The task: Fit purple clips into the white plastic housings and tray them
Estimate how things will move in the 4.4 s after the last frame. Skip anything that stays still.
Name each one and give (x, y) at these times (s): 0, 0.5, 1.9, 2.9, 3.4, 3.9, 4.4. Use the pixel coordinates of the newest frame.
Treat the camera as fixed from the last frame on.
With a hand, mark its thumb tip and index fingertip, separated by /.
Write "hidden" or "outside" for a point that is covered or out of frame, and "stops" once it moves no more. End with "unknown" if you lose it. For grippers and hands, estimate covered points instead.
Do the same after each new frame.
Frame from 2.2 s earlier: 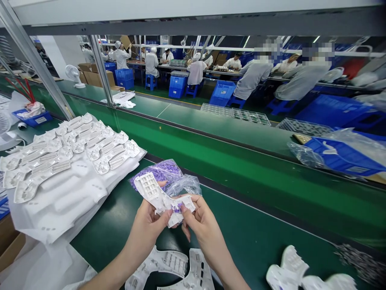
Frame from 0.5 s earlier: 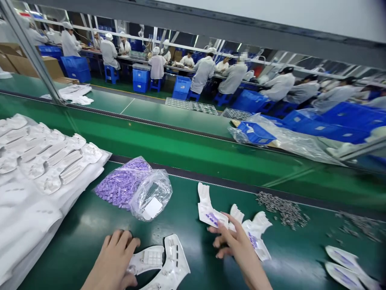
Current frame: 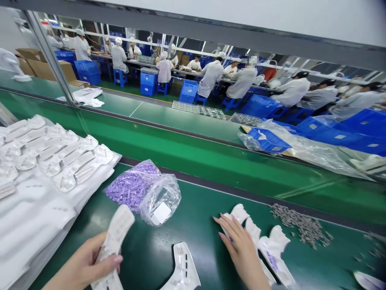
white plastic housing: (238, 217) (245, 231) stops
white plastic housing: (111, 248) (105, 214) (124, 203) (129, 204) (130, 206) (134, 211) (136, 211)
purple clip strip: hidden hidden (162, 194) (167, 192) (153, 209) (151, 211) (151, 215)
left hand: (121, 253)/(120, 252) (110, 209)/(108, 191) (127, 200)/(114, 184) (134, 202)/(120, 187) (138, 206)/(123, 189) (147, 210)/(133, 190) (150, 212)/(131, 188)
right hand: (221, 233)/(215, 220) (150, 199)/(142, 196) (161, 192)/(163, 192) (171, 187)/(162, 182) (152, 205)/(149, 203) (151, 206)/(156, 186) (152, 206)/(151, 203)

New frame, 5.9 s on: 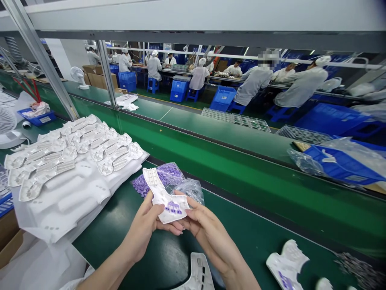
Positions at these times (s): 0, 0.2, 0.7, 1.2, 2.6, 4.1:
white plastic housing: (163, 199) (163, 200) (237, 244) (262, 249) stops
white plastic housing: (199, 275) (199, 275) (199, 275) hidden (165, 209) (170, 208)
purple clip strip: (173, 209) (172, 210) (245, 260) (257, 256) stops
left hand: (167, 201)/(168, 189) (169, 202)/(170, 193) (184, 283)/(182, 276) unknown
right hand: (186, 204)/(176, 192) (185, 205)/(176, 192) (253, 262)/(249, 254) (189, 216)/(187, 212) (177, 211)/(179, 198) (185, 208)/(184, 205)

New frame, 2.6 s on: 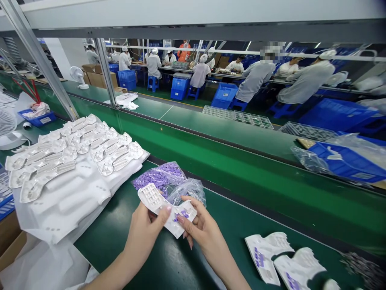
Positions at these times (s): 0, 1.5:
left hand: (165, 202)/(161, 198) (177, 215)/(173, 225)
right hand: (178, 212)/(181, 199) (186, 210)/(185, 206)

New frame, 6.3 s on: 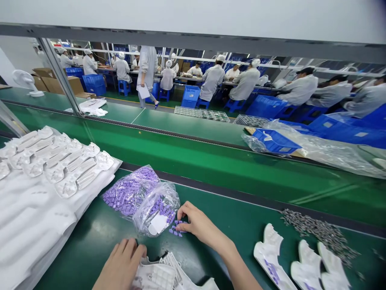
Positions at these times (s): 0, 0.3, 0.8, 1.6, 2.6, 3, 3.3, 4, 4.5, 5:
white plastic housing: (148, 275) (133, 247) (135, 216) (142, 221) (146, 223) (142, 223) (139, 224) (144, 232) (228, 234) (226, 242)
white plastic housing: (164, 276) (164, 276) (164, 276) (164, 276) (164, 276) (164, 276) (164, 276) (164, 276) (148, 277) (122, 229)
purple clip strip: (179, 222) (180, 218) (179, 215) (158, 230) (162, 229) (158, 228) (157, 228) (163, 234) (238, 248) (232, 250)
left hand: (138, 286)/(143, 261) (146, 239)/(143, 237) (142, 217)/(133, 197) (163, 228)/(158, 201) (161, 223)/(152, 196) (162, 224)/(156, 209) (163, 224)/(156, 208) (160, 225)/(160, 207) outside/(144, 276) (122, 220)/(122, 206)
right hand: (179, 226)/(181, 222) (181, 210)/(181, 215) (179, 218)/(178, 214) (164, 227)/(163, 228) (166, 221)/(164, 217) (163, 229)/(161, 218) (162, 228)/(161, 217) (168, 226)/(162, 220) (234, 246)/(233, 240) (185, 228)/(189, 229)

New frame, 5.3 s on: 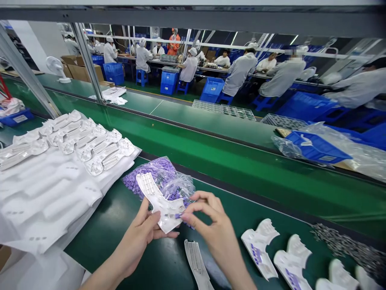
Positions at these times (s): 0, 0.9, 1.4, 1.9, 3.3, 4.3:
white plastic housing: (160, 206) (163, 206) (164, 203) (166, 202) (168, 202) (237, 232)
white plastic housing: (198, 268) (198, 268) (198, 268) (198, 268) (198, 268) outside
purple clip strip: (180, 215) (173, 215) (173, 212) (175, 211) (176, 213) (231, 239)
left hand: (161, 206)/(153, 188) (171, 211)/(159, 187) (176, 211)/(165, 193) (175, 208)/(168, 192) (169, 207)/(168, 189) (206, 289)/(208, 283)
right hand: (183, 208)/(186, 214) (177, 207)/(176, 203) (177, 208)/(176, 202) (179, 209)/(175, 200) (182, 207)/(175, 199) (243, 247)/(241, 238)

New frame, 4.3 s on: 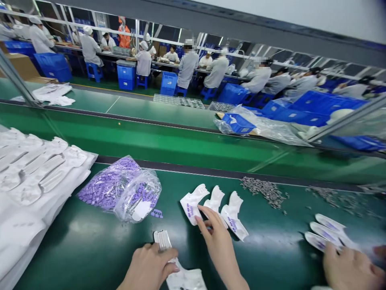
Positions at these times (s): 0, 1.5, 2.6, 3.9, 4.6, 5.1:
white plastic housing: (192, 204) (217, 217) stops
white plastic housing: (175, 268) (109, 216) (105, 230) (107, 210) (109, 206) (109, 205)
purple clip strip: (190, 211) (212, 225) stops
purple clip strip: (157, 213) (143, 203) (135, 207) (129, 211) (131, 209) (131, 207)
left hand: (174, 264)/(177, 256) (115, 204)/(130, 206) (121, 223)/(133, 213) (123, 211)/(124, 189) (128, 207)/(127, 194) (127, 205)/(128, 193)
right hand: (197, 214)/(197, 207) (138, 198)/(139, 205) (129, 210)/(136, 210) (125, 207)/(132, 198) (131, 204)/(134, 198) (130, 205)/(133, 198)

